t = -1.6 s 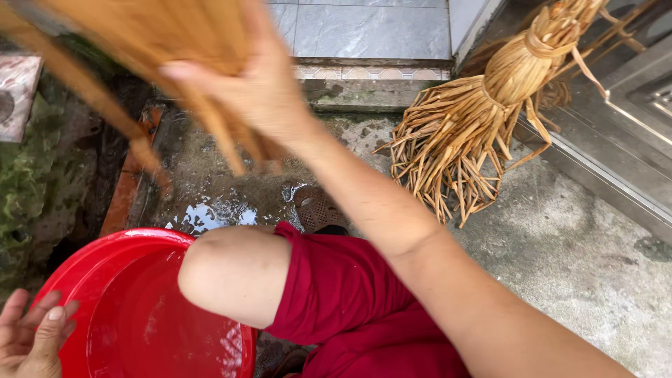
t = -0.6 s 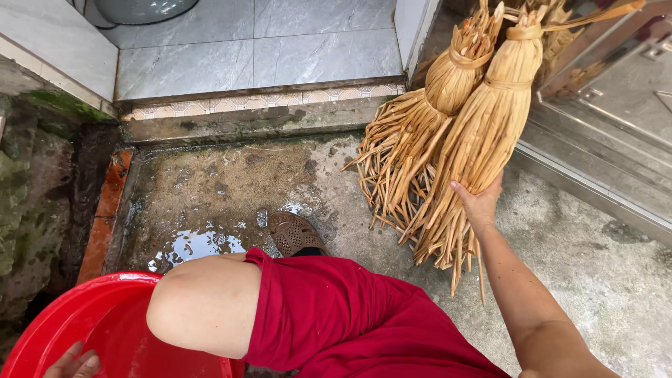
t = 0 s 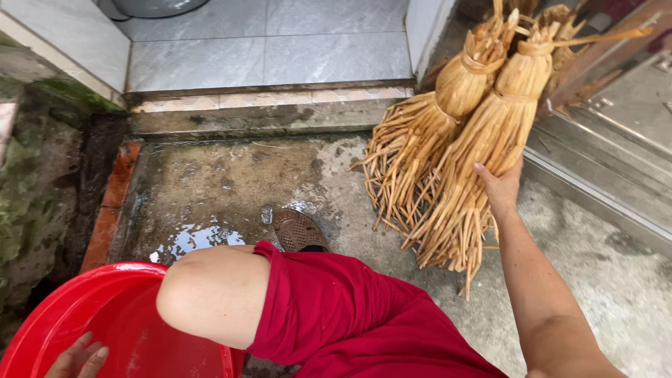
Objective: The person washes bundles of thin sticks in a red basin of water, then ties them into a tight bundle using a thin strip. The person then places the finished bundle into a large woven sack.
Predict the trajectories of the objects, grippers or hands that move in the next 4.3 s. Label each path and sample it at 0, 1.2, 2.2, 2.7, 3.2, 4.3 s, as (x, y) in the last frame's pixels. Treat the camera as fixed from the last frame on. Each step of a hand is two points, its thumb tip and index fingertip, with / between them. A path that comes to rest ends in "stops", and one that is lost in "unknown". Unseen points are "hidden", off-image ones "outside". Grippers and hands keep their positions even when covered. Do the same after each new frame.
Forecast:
left hand: (109, 335)/(89, 326) (118, 342)/(81, 325) outside outside outside outside
right hand: (473, 166)/(516, 146) (216, 126)/(212, 97) outside outside (81, 365)/(32, 345) outside

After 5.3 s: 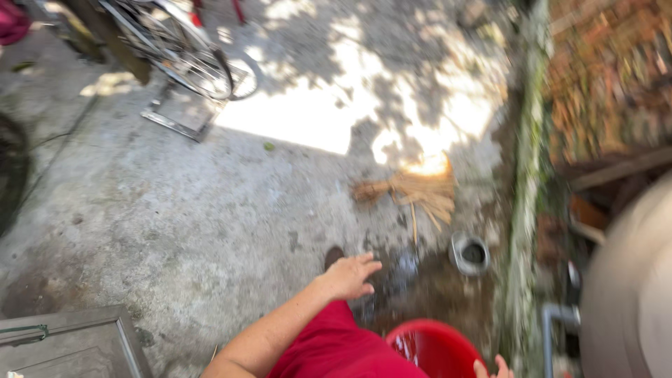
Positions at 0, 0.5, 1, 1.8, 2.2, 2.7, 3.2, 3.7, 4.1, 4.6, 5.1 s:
left hand: (369, 291)/(378, 263) (351, 212)/(352, 191) (359, 211)/(349, 191) (224, 171)/(210, 159) (215, 135)/(205, 129) (151, 108)/(142, 108) (66, 110)/(57, 106) (36, 89)/(31, 89) outside outside outside
right hand: (469, 353)/(500, 344) (442, 232)/(457, 218) (443, 165)/(449, 154) (299, 114)/(299, 106) (298, 79)/(301, 76) (217, 49)/(218, 47) (172, 56)/(176, 55) (138, 28)/(141, 30) (61, 56)/(64, 58) (6, 32)/(13, 33) outside

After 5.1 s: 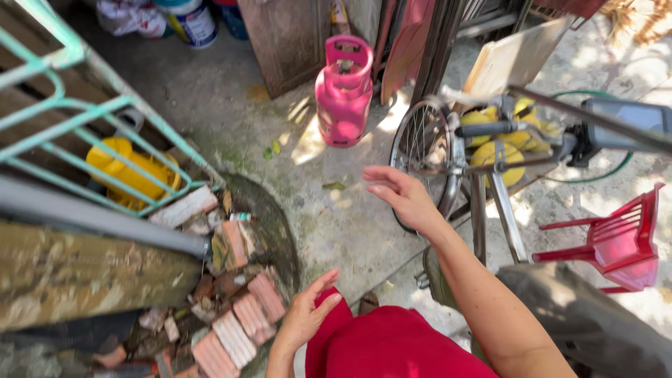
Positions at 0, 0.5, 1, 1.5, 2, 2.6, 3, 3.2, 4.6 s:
left hand: (337, 295)/(333, 269) (278, 165)/(280, 152) (303, 24)/(310, 12) outside outside outside outside outside outside
right hand: (376, 188)/(369, 171) outside outside outside outside outside outside outside outside

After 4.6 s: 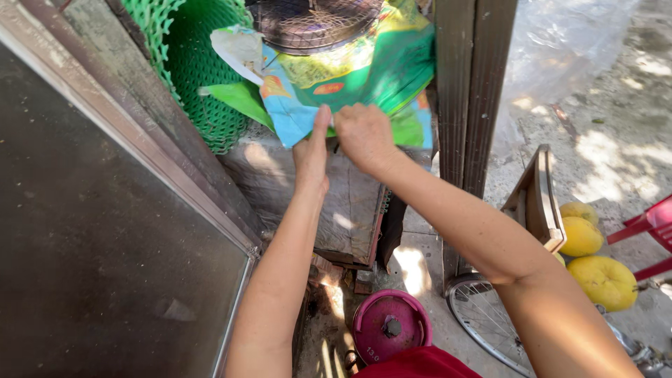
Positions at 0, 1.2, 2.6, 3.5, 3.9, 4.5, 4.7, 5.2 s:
green and white printed woven sack: (341, 79) (365, 190) (489, 333) outside outside outside outside outside
left hand: (319, 117)/(316, 113) (319, 268)/(289, 251) (485, 333)/(489, 335) outside outside outside outside outside
right hand: (340, 130)/(341, 129) (402, 285)/(385, 262) outside outside outside unknown

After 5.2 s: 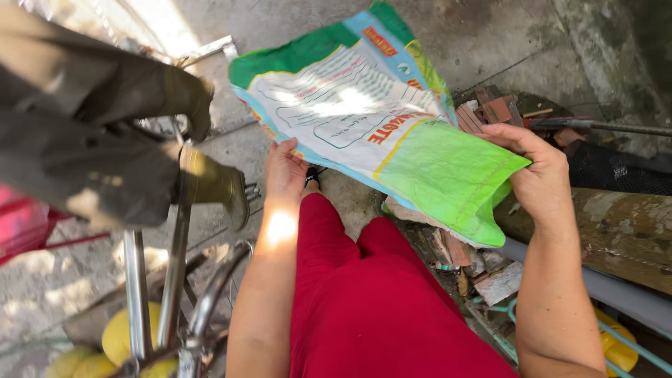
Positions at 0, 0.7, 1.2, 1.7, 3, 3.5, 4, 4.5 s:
green and white printed woven sack: (373, 126) outside outside outside outside outside outside outside
left hand: (292, 141)/(285, 131) outside outside outside outside outside outside outside
right hand: (499, 160)/(492, 131) outside outside outside outside outside outside outside

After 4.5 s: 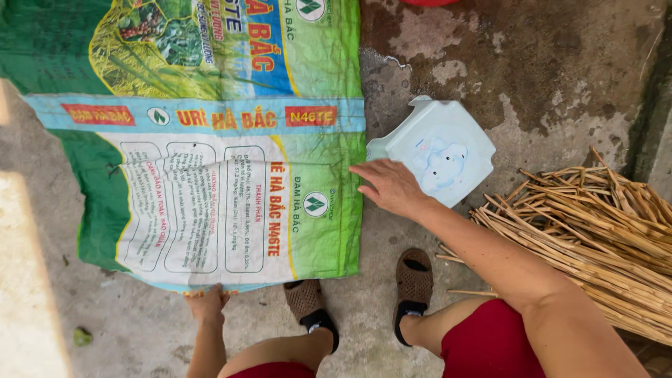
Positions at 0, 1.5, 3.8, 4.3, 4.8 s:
long tied bundle of dried stalks: (593, 278) (653, 309) (225, 136) stops
thick tied bundle of dried stalks: (620, 215) (620, 215) hidden (667, 156) (132, 101)
green and white printed woven sack: (200, 126) (258, 213) stops
left hand: (219, 276)/(194, 275) (373, 239)/(392, 185) (269, 177)/(270, 148) (380, 207)/(374, 123) (157, 260)/(45, 229)
right hand: (359, 200)/(349, 180) (660, 337)/outside unknown

